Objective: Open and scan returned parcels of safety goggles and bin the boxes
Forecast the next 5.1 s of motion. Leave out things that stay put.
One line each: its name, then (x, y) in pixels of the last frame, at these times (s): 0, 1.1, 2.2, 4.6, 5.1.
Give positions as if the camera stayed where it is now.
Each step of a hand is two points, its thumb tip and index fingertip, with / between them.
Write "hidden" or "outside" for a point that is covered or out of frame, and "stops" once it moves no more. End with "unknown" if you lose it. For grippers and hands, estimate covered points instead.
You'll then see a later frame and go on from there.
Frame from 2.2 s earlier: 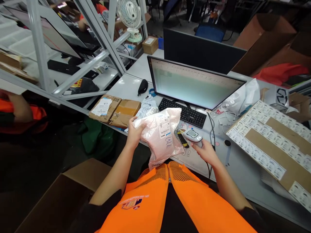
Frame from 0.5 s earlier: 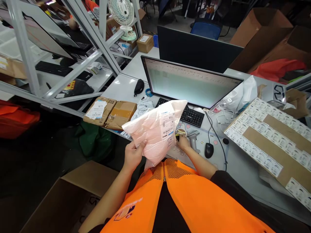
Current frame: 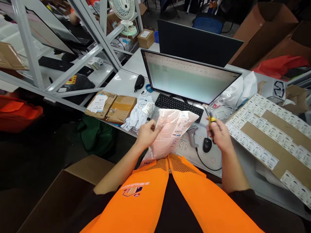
pink plastic mailer bag: (168, 131) (155, 142) (148, 145) (202, 197) outside
yellow and black utility knife: (211, 118) (185, 126) (181, 136) stops
left hand: (161, 126)/(158, 129) (142, 136)/(143, 127) (153, 133)/(151, 133) unknown
right hand: (209, 123)/(204, 120) (183, 126)/(185, 127) (158, 141)/(158, 138) outside outside

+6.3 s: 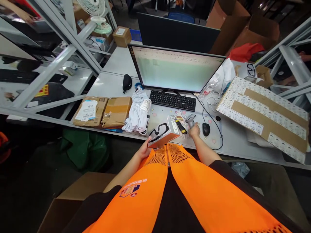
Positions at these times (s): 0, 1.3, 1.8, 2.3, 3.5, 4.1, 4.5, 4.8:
grey barcode scanner: (190, 120) (192, 121) (191, 117) (193, 116) (196, 115) (183, 118) (179, 122) (179, 122)
white safety goggles box: (163, 133) (43, 134) (61, 119) (72, 110) stops
grey-white plastic mailer bag: (138, 112) (138, 112) (138, 112) (138, 112) (162, 120) (165, 126) stops
left hand: (152, 137)/(158, 139) (45, 146)/(52, 141) unknown
right hand: (189, 126)/(196, 122) (188, 124)/(195, 122) (189, 117)/(195, 113) (178, 112)/(180, 107) (194, 120)/(195, 122) (187, 125)/(189, 127) (186, 129)/(187, 129) (186, 130)/(187, 129)

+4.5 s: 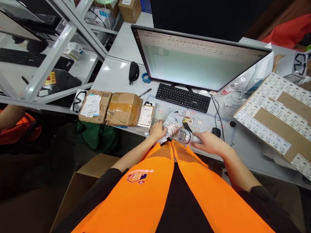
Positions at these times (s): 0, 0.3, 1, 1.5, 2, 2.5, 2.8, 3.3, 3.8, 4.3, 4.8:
grey barcode scanner: (187, 137) (186, 138) (183, 127) (197, 123) (197, 125) (198, 128) stops
yellow and black utility knife: (186, 125) (186, 125) (186, 125) (186, 125) (186, 125) (186, 125) (185, 123) (188, 127) (167, 136) (187, 119) (187, 127)
grey-white plastic mailer bag: (170, 128) (170, 128) (170, 126) (166, 128) (166, 128) (167, 126) (168, 128) (166, 130) (164, 134) (163, 133) (165, 135)
left hand: (165, 126)/(163, 122) (167, 122)/(166, 123) (165, 121)/(165, 124) (162, 123)/(162, 125) (162, 123)/(161, 125) (161, 123)/(161, 124) (170, 134)/(165, 121) (158, 134)/(157, 131) (156, 134)/(155, 138) (158, 130)/(154, 128) (162, 127)/(164, 125)
right hand: (193, 143)/(194, 142) (193, 144)/(195, 142) (188, 132)/(190, 129) (197, 128)/(204, 124) (192, 111)/(192, 109) (189, 107)/(190, 106) (184, 129)/(186, 123) (185, 129)/(184, 126) (165, 134)/(168, 130) (187, 116)/(191, 114) (168, 127)/(174, 118)

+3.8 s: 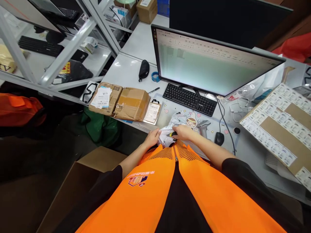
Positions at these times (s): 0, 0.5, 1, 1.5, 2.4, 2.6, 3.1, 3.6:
yellow and black utility knife: (173, 134) (193, 120) (195, 126) stops
grey-white plastic mailer bag: (169, 133) (168, 131) (169, 134) (170, 133) (176, 130) (173, 126) (172, 141) (171, 142)
left hand: (161, 131)/(160, 135) (163, 128)/(160, 126) (167, 125)/(169, 124) (159, 123)/(162, 123) (171, 122)/(173, 120) (169, 118)/(169, 121) unknown
right hand: (171, 132)/(173, 129) (192, 118)/(197, 117) (173, 126)/(179, 119) (182, 127)/(179, 125) (183, 129)/(183, 126) (179, 127)/(179, 125) stops

